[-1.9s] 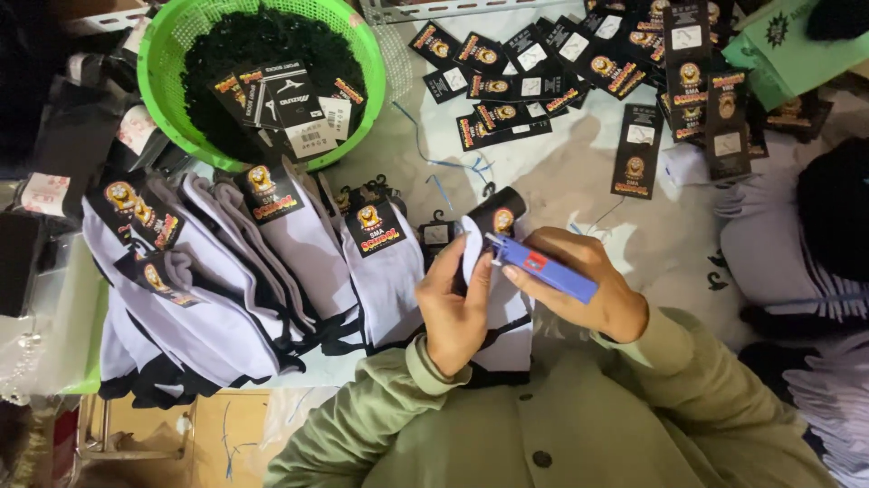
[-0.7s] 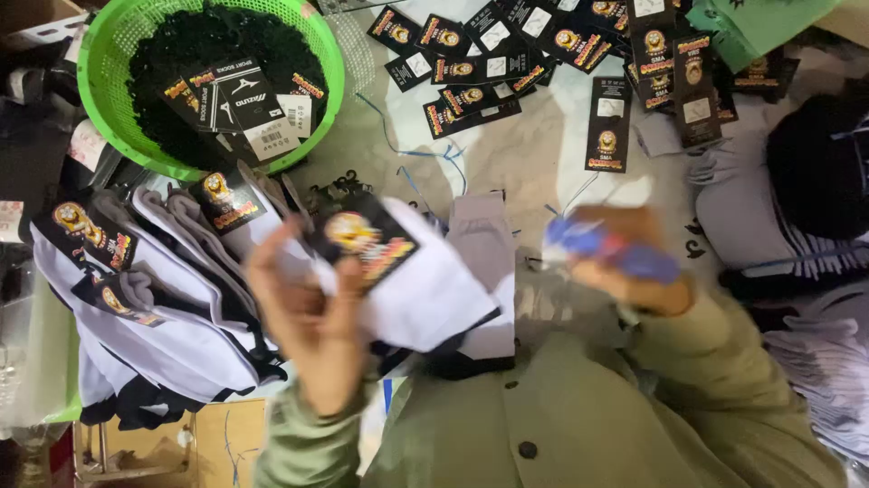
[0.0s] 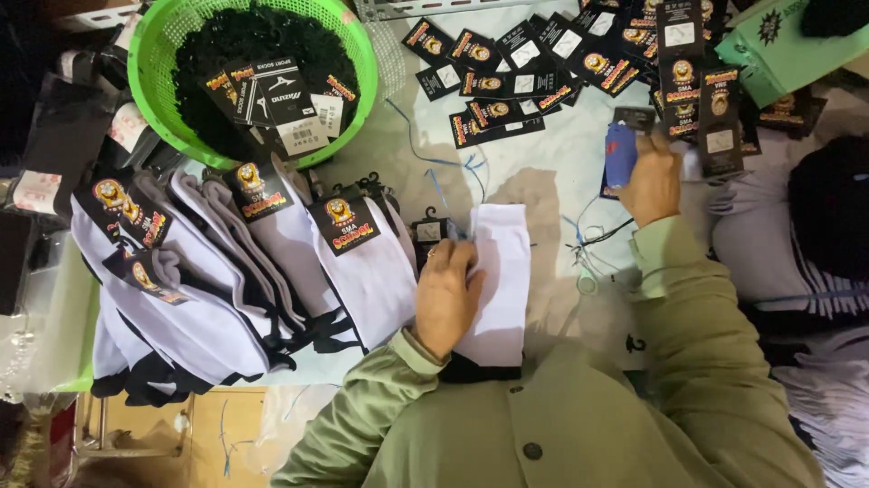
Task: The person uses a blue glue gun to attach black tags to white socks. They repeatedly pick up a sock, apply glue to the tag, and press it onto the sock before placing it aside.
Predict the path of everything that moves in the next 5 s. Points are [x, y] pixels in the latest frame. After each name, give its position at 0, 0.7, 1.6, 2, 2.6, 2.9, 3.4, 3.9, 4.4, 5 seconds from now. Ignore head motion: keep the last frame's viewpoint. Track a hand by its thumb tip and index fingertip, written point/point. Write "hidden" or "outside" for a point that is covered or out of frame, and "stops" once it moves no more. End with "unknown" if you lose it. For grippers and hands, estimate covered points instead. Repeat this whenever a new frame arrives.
blue tagging gun: [621, 155] [658, 151] [706, 158] [599, 240] [594, 245] [556, 278] [545, 273] [542, 282] [541, 279] [555, 282]
pair of white socks: [497, 287] [501, 283] [513, 279] [550, 305] [512, 288] [487, 281] [481, 286] [475, 281] [480, 278] [507, 284]
black sock tag: [630, 125] [604, 165] [624, 172] [533, 242] [515, 240] [473, 213] [494, 216] [488, 217] [474, 221] [476, 241]
left hand: [482, 276]/[471, 257] [491, 266]/[476, 235] [509, 263]/[493, 249] [512, 272]/[522, 229] [492, 259]/[482, 244] [464, 247]/[453, 236] [480, 250]/[464, 228] [472, 253]/[457, 233] [496, 260]/[499, 253] [460, 263]/[431, 233]
right hand: [630, 172]/[632, 146] [612, 156]/[611, 142] [631, 171]/[641, 153] [535, 249]/[531, 210] [537, 254]/[556, 217] [521, 276]/[535, 272] [511, 268]/[524, 271] [506, 273]/[521, 271] [500, 279]/[517, 275] [531, 287]/[538, 286]

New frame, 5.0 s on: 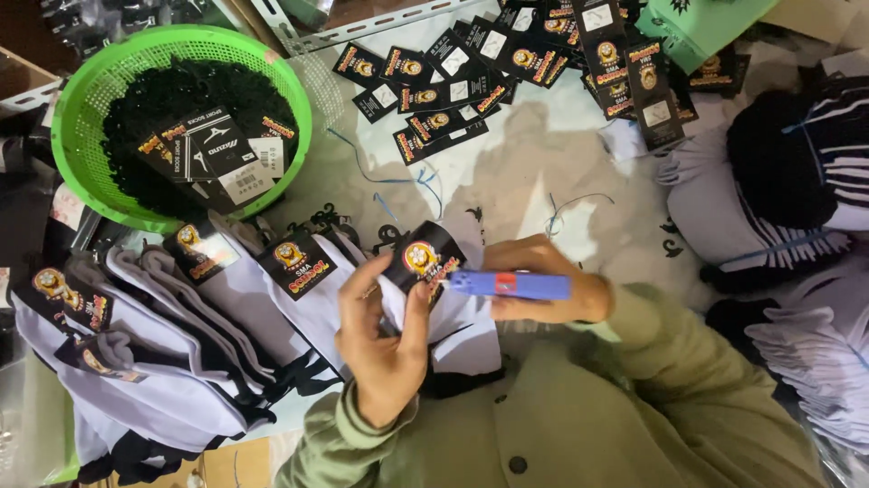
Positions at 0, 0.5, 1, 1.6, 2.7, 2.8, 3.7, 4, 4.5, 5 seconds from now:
blue tagging gun: [512, 285] [654, 83] [607, 106] [575, 148] [544, 251] [545, 256] [503, 278] [504, 271] [498, 275] [658, 106]
pair of white socks: [455, 301] [317, 332] stops
pair of white socks: [470, 351] [470, 351] [461, 291] [464, 295] [477, 312] [474, 315] [454, 300] [451, 302] [460, 311] [285, 313]
black sock tag: [424, 260] [276, 272] [266, 298] [266, 298] [266, 298] [266, 298] [266, 298] [266, 298] [266, 298] hidden
black sock tag: hidden [611, 68] [579, 90] [521, 168] [493, 275] [494, 276] [443, 235] [445, 228] [438, 243] [227, 264]
left hand: [407, 287]/[372, 263] [312, 290]/[284, 293] [445, 276]/[438, 253] [452, 282]/[438, 260] [482, 305]/[469, 261] [480, 302]/[470, 267] [447, 266]/[434, 256] [455, 277]/[419, 236] [444, 276]/[433, 243] [218, 285]/[131, 247]
right hand: [488, 293]/[497, 291] [642, 99]/[651, 94] [603, 113]/[608, 106] [529, 164]/[523, 151] [488, 268]/[496, 223] [489, 271]/[495, 227] [473, 280]/[491, 278] [478, 279]/[489, 276] [477, 266]/[482, 303] [609, 120]/[614, 115]

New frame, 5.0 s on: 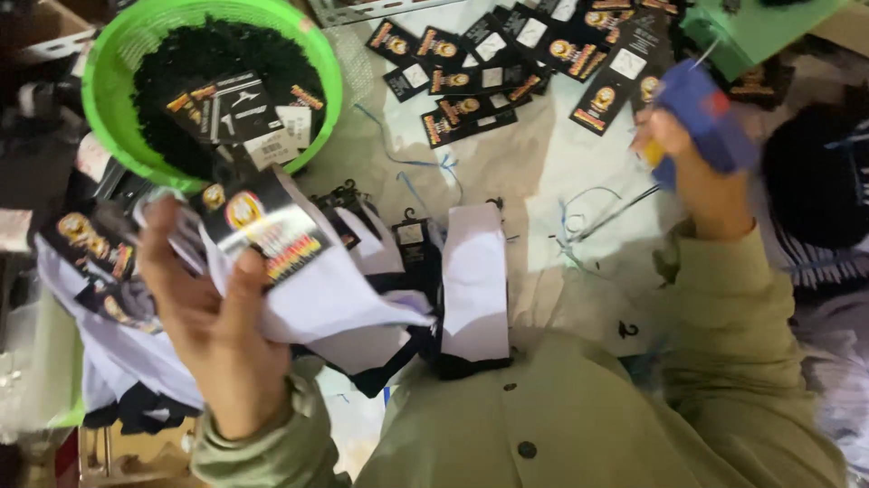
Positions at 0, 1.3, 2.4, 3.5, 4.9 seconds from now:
blue tagging gun: [703, 115] [589, 143] [579, 231] [536, 281] [541, 285]
pair of white socks: [319, 285] [293, 293] stops
pair of white socks: [475, 282] [483, 283] [501, 301] [473, 288] [480, 288]
black sock tag: [614, 84] [554, 162] [521, 257] [458, 224] [485, 226]
left hand: [258, 250]/[176, 203] [478, 267]/[461, 241] [506, 289]/[480, 244] [452, 254]/[446, 252] [507, 282]/[501, 245]
right hand: [650, 125]/[655, 120] [565, 151]/[569, 141] [517, 255]/[535, 212] [503, 276]/[518, 271] [498, 289]/[516, 278]

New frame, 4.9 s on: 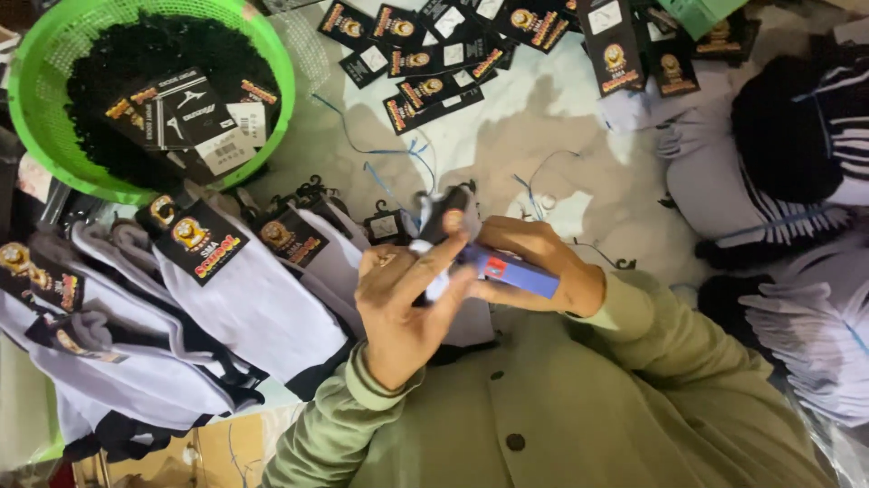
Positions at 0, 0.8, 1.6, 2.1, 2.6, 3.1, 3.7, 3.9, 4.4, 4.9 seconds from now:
blue tagging gun: [511, 272] [573, 232] [590, 63] [576, 81] [606, 103] [534, 219] [523, 247] [502, 258] [495, 249] [504, 258]
pair of white socks: [448, 282] [415, 287] [249, 282] stops
pair of white socks: [470, 325] [470, 325] [470, 325] [460, 264] [463, 258] [470, 285] [442, 266] [436, 265] [441, 267] [444, 279]
black sock tag: [448, 217] [360, 228] [180, 212] stops
black sock tag: [611, 41] [611, 41] [601, 19] [545, 97] [531, 129] [483, 246] [432, 210] [419, 208] [439, 203] [435, 207]
left hand: [474, 275]/[463, 237] [340, 284]/[284, 262] [444, 244]/[421, 224] [453, 253]/[451, 229] [462, 246]/[442, 230] [462, 265]/[471, 221] [432, 238]/[423, 239] [419, 238]/[410, 236] [427, 237]/[409, 219] [456, 258]/[441, 227]
right hand: [467, 281]/[486, 267] [544, 254]/[534, 248] [595, 73]/[603, 54] [564, 83]/[561, 75] [543, 123]/[550, 107] [479, 237]/[478, 197] [483, 247]/[494, 219] [470, 260]/[483, 251] [462, 248]/[474, 249] [466, 266]/[480, 258]

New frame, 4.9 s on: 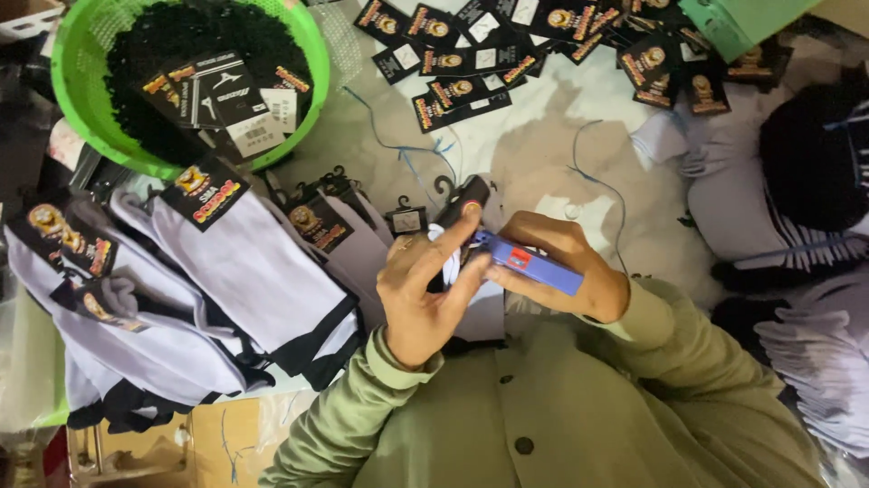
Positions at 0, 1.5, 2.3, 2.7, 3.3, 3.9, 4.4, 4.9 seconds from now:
blue tagging gun: [530, 262] [614, 169] [596, 183] stops
pair of white socks: [468, 278] [267, 281] [248, 291] stops
black sock tag: [466, 206] [157, 216] [177, 234] stops
green cardboard box: [740, 20] [740, 20] [740, 20] [740, 20] [740, 20] outside [760, 3] [760, 3]
left hand: [485, 257]/[474, 226] [135, 282]/outside [481, 287]/[479, 253] [467, 275]/[465, 248] [464, 273]/[463, 248] stops
right hand: [491, 266]/[505, 260] [580, 179]/[604, 179] [657, 16]/outside outside outside outside outside outside

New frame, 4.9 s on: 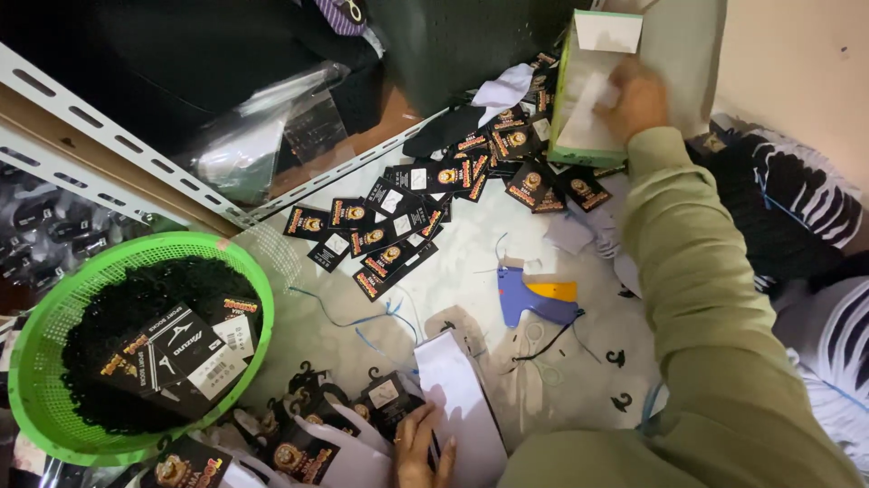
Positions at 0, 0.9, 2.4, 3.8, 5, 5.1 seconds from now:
blue tagging gun: [535, 298] [535, 298] [524, 302] [569, 371] [602, 381] [560, 397]
strip of clear plastic fasteners: [592, 98] [529, 239] [439, 418] [511, 444] [491, 423] [481, 423]
left hand: [450, 437]/[441, 410] [458, 443]/[450, 415] [449, 416]/[442, 413] [503, 420]/[497, 431] [486, 406]/[480, 397] [471, 413]/[468, 405]
right hand: [598, 106]/[611, 82] [545, 230]/[553, 214] [532, 321]/[532, 287] [560, 363]/[535, 377] [580, 398]/[566, 375] [552, 411]/[542, 377]

